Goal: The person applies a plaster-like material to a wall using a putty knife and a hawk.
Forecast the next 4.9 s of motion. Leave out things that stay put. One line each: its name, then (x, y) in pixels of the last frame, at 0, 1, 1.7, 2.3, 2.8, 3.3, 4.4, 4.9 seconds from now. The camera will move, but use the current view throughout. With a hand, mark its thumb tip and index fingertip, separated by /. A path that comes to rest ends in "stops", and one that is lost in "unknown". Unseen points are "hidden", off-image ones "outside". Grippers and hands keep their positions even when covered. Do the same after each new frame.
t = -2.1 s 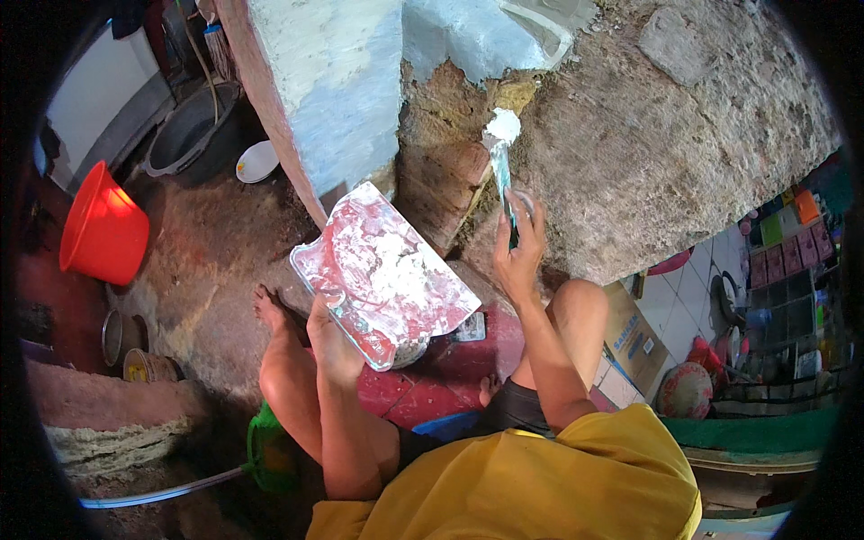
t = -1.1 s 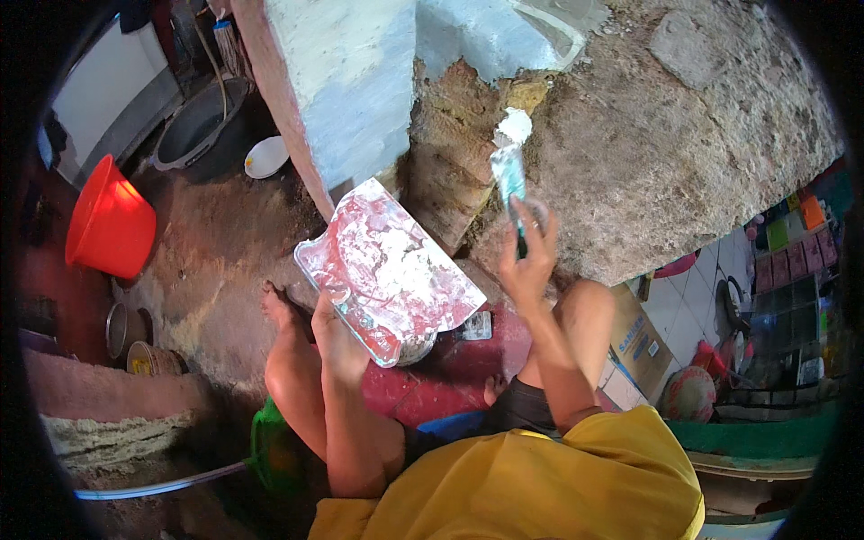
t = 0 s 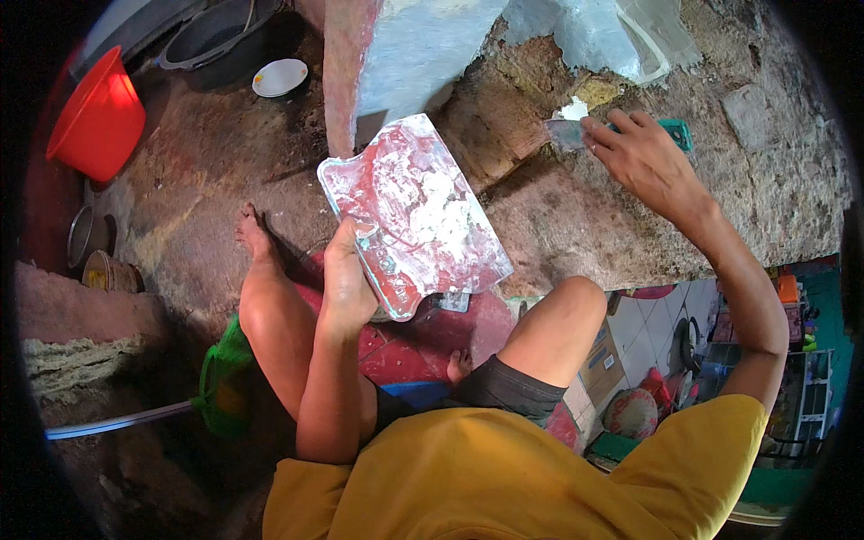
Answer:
red plaster-covered hawk: hidden (415, 215) (414, 214) (416, 212) (417, 214) (434, 225) (427, 213) (425, 212)
putty knife with teal handle: (607, 135) (627, 105) (615, 120) (607, 117) (621, 90) (526, 209) (605, 122) (630, 97)
right hand: (607, 156)/(606, 148) (650, 121)/(622, 104) (626, 137)/(606, 127) (621, 130)/(591, 121) (640, 104)/(608, 90) (571, 233)/(543, 215) (613, 144)/(614, 144) (643, 116)/(630, 115)

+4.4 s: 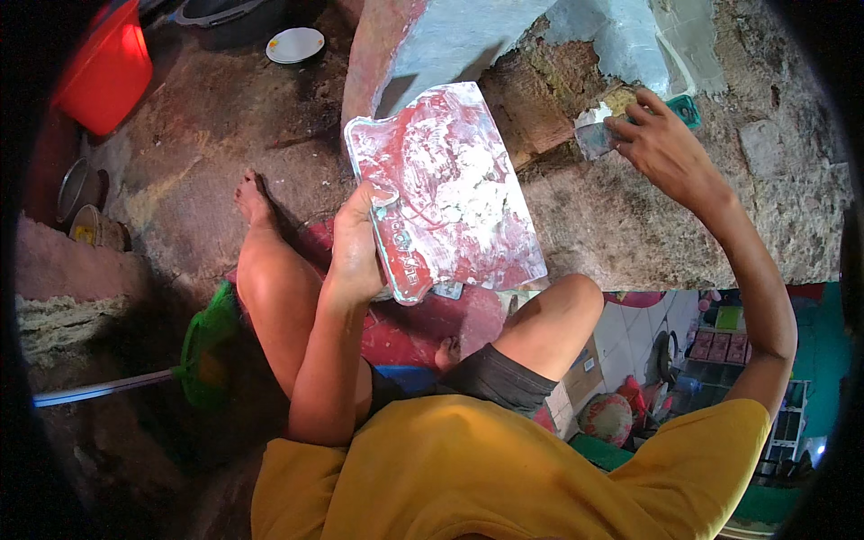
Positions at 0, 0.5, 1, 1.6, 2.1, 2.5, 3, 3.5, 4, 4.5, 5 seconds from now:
putty knife with teal handle: (628, 128) (657, 108) (633, 114) (649, 104) (665, 107) (559, 207) (629, 194) (638, 138) (651, 138) (649, 136) (644, 124)
right hand: (634, 150)/(634, 151) (668, 129)/(654, 125) (643, 132)/(636, 132) (665, 120)/(651, 117) (688, 130)/(665, 112) (595, 238)/(575, 216) (647, 226)/(629, 198) (643, 160)/(634, 144) (663, 156)/(651, 150) (662, 149)/(646, 142) (661, 140)/(641, 128)

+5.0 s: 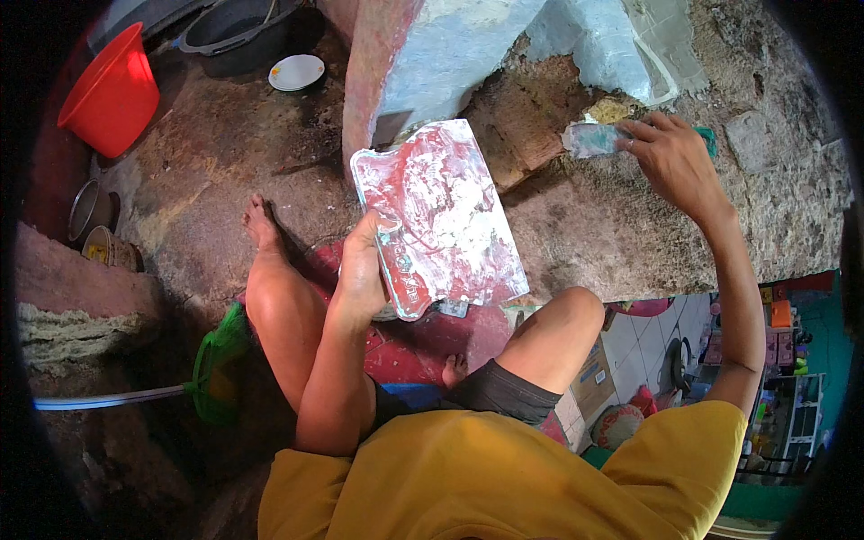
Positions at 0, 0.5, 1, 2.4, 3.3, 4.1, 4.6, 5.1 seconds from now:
red plaster-covered hawk: (439, 217) (437, 219) (438, 218) (437, 217) (437, 217) (439, 222) (443, 231) (456, 239)
putty knife with teal handle: (629, 139) (629, 136) (622, 120) (622, 122) (620, 129) (552, 225) (543, 227) (563, 195)
right hand: (647, 152)/(627, 143) (651, 151)/(632, 137) (648, 133)/(626, 115) (645, 128)/(621, 106) (638, 134)/(615, 114) (558, 239)/(549, 209) (546, 240)/(543, 212) (557, 214)/(566, 205)

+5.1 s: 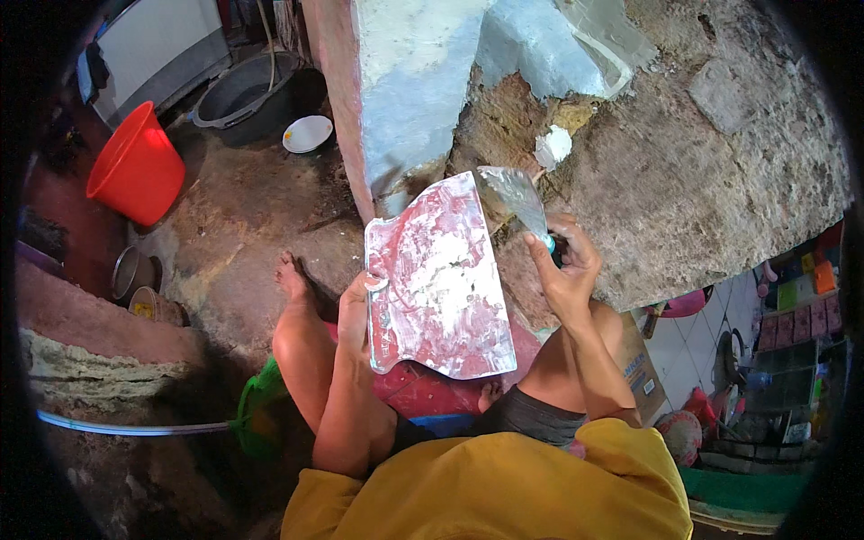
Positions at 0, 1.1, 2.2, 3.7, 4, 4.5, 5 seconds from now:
red plaster-covered hawk: (437, 279) (430, 280) (414, 261) stops
putty knife with teal handle: (532, 217) (497, 250) (588, 174) (594, 112) (592, 147) (597, 136) (593, 145)
left hand: (377, 277)/(395, 264) (366, 283)/(385, 261) (350, 265)/(379, 242) stops
right hand: (529, 238)/(537, 228) (514, 278)/(511, 256) (602, 175)/(578, 166) (612, 114)/(594, 106) (608, 149)/(594, 144) (612, 136)/(602, 131) (606, 148)/(585, 136)

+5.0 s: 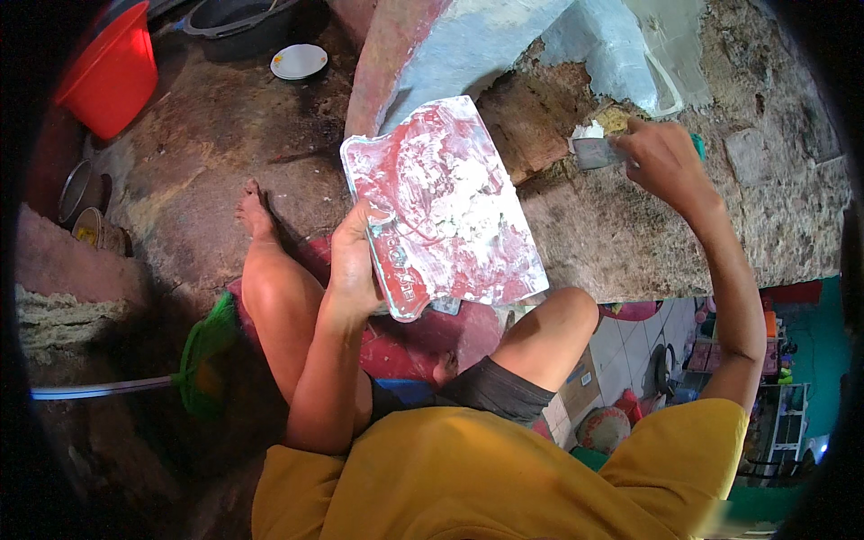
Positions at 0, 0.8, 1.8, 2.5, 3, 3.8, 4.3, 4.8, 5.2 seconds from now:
red plaster-covered hawk: (443, 208) (444, 221) (431, 212) (428, 211) (429, 212) (428, 215) (424, 214) stops
putty knife with teal handle: (628, 150) (555, 239) (587, 165) (589, 169) (575, 175) (574, 180) (583, 167) (586, 170) (582, 174)
left hand: (377, 200)/(414, 186) (372, 209)/(400, 191) (367, 207)/(389, 189) (365, 208)/(389, 190) (366, 212)/(391, 190) stops
right hand: (638, 156)/(623, 140) (572, 257)/(565, 226) (592, 189)/(601, 171) (590, 194)/(601, 176) (576, 202)/(589, 182) (576, 207)/(587, 188) (583, 190)/(593, 175) (587, 191)/(595, 176) (582, 198)/(591, 183)

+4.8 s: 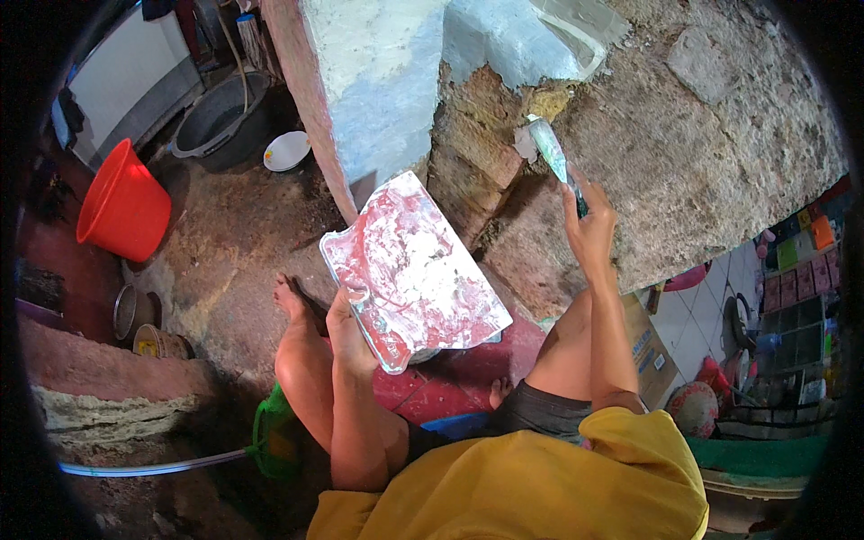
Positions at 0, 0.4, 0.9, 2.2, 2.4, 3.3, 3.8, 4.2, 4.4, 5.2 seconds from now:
red plaster-covered hawk: (412, 271) (409, 272) (411, 272) (433, 303) (437, 313) (434, 318) (430, 296) stops
putty knife with teal handle: (560, 166) (559, 172) (556, 201) (544, 253) (549, 261) (556, 272) (540, 255) (535, 266) (555, 252) (543, 204)
left hand: (358, 292)/(377, 260) (356, 291)/(374, 263) (359, 293)/(376, 262) (382, 297)/(403, 281) (389, 307)/(408, 291) (386, 300)/(409, 285) (374, 289)/(397, 273) stops
right hand: (568, 188)/(572, 168) (567, 196)/(573, 176) (561, 220)/(567, 202) (566, 275)/(560, 242) (577, 277)/(566, 246) (580, 285)/(570, 260) (553, 271)/(553, 251) (549, 276)/(550, 260) (561, 262)/(563, 244) (535, 221)/(543, 209)

